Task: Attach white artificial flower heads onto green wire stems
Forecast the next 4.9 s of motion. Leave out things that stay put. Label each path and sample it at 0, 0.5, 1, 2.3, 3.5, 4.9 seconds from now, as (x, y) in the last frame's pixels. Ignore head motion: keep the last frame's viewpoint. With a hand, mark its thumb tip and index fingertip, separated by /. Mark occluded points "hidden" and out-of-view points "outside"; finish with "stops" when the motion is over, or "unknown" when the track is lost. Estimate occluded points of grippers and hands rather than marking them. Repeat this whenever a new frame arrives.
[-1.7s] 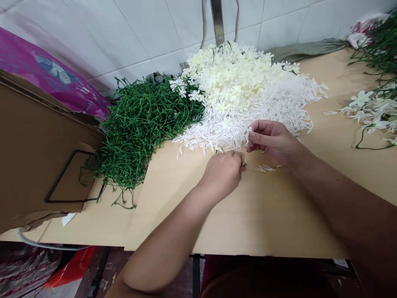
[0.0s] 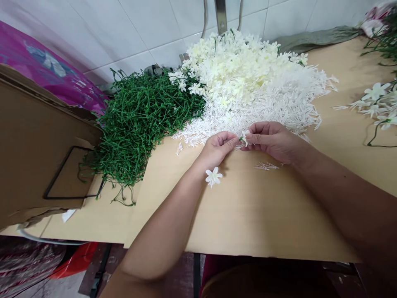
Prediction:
small white flower head: (245, 137) (242, 139) (239, 139) (240, 137) (237, 142) (241, 137)
right hand: (244, 137)/(250, 139) (236, 145)/(246, 141) (231, 145)/(243, 141) (238, 136)/(245, 139) (235, 146)/(245, 144) (236, 142)/(245, 143)

